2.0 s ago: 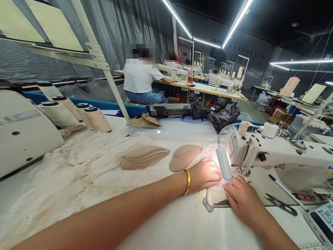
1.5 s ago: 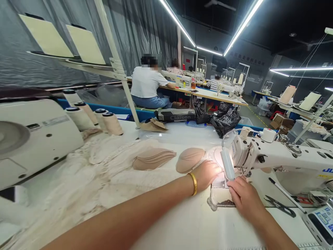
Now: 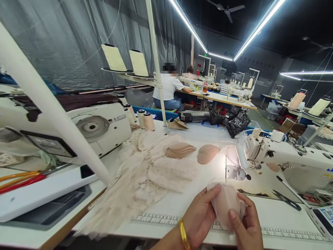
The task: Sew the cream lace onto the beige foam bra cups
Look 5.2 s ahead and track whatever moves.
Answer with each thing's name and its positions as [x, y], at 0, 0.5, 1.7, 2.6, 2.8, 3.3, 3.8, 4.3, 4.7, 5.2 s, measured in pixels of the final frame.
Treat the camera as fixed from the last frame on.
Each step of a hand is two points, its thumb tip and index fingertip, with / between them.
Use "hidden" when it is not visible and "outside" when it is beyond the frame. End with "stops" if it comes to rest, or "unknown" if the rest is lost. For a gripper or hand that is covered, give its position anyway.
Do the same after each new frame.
beige foam bra cup with cream lace: [227, 204] [230, 204] [235, 197] [238, 193] [238, 193] [236, 189] [236, 185] [236, 182] [236, 180] [235, 179]
left hand: [222, 184]/[224, 186] [227, 185]/[228, 184] [227, 201]/[225, 207] [225, 196]/[231, 202] [227, 196]/[231, 201] [228, 186]/[229, 190] [225, 182]/[227, 185] [225, 179]/[227, 181] [225, 178]/[226, 181] [229, 189]/[230, 182]
right hand: [232, 210]/[237, 196] [236, 206]/[241, 192] [241, 182]/[239, 189] [246, 182]/[238, 182] [247, 183]/[238, 182] [248, 182]/[239, 181] [249, 183]/[244, 188] [252, 175]/[247, 176] [253, 177]/[246, 174] [244, 180]/[240, 183]

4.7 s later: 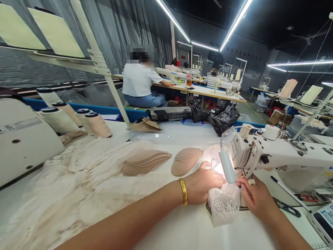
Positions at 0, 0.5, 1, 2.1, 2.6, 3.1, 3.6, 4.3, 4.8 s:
beige foam bra cup with cream lace: [225, 193] [223, 190] [231, 193] [227, 190] [227, 189] [228, 190] [227, 189] [224, 182] [218, 166]
left hand: [210, 192]/[212, 196] [217, 205]/[218, 195] [215, 213]/[220, 201] [210, 185]/[216, 192] [210, 186]/[216, 193] [211, 188]/[221, 193] [215, 191]/[218, 193] [221, 190]/[217, 194] [201, 160]/[213, 154]
right hand: [245, 186]/[237, 184] [235, 191]/[230, 194] [245, 188]/[240, 194] [237, 188]/[229, 182] [241, 182]/[237, 182] [241, 183]/[238, 184] [238, 191]/[233, 192] [234, 191]/[228, 192] [235, 189]/[229, 188]

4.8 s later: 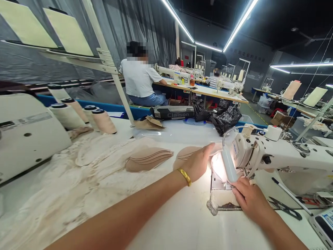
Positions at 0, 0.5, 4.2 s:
beige foam bra cup with cream lace: [219, 165] [210, 167] hidden
black thread snips: [285, 208] [285, 208] [277, 209]
left hand: [203, 159]/[214, 154] [218, 192]/[215, 197] unknown
right hand: [236, 189]/[229, 188] [235, 189]/[230, 190] [276, 206]/[272, 205]

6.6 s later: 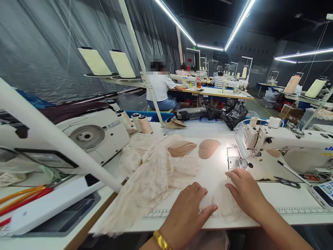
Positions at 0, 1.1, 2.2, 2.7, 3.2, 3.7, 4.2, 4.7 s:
cream lace piece: [224, 200] [225, 199] [225, 207] [212, 159] [211, 157] [211, 158] [212, 157] [216, 152]
beige foam bra cup: hidden hidden [227, 192] [221, 167] [230, 171] [233, 172] [234, 171] [234, 163]
left hand: [212, 204]/[208, 199] [202, 143]/[200, 140] [230, 193]/[233, 177] [215, 173]/[215, 175] [229, 172]/[225, 176] [231, 171]/[229, 176] [233, 170]/[231, 175] [237, 166]/[236, 169]
right hand: [228, 186]/[224, 182] [231, 170]/[231, 171] [231, 181]/[228, 178] [235, 169]/[228, 170] [245, 173]/[237, 175] [247, 173]/[239, 176] [246, 173]/[238, 173] [246, 170]/[239, 169]

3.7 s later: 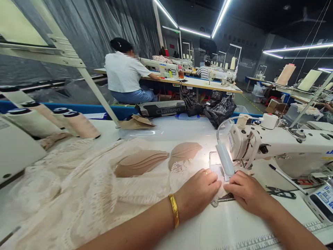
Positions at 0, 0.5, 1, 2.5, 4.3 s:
cream lace piece: [186, 174] [187, 173] [194, 164] [210, 204] [203, 219]
beige foam bra cup: [217, 187] [219, 187] [220, 175] [217, 204] [219, 226]
left hand: [215, 186]/[212, 194] [218, 186]/[216, 193] [223, 179]/[222, 182] [208, 202]/[218, 198] [212, 216]/[218, 208]
right hand: [236, 188]/[226, 193] [235, 188]/[224, 188] [234, 182]/[226, 181] [234, 230]/[234, 190] [232, 234]/[233, 199]

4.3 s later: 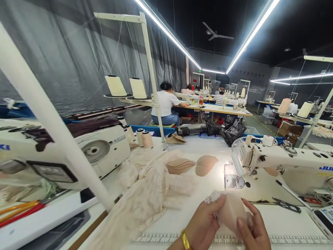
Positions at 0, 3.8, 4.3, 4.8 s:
cream lace piece: [221, 205] hidden hidden [211, 202]
beige foam bra cup: [232, 211] hidden hidden [221, 206]

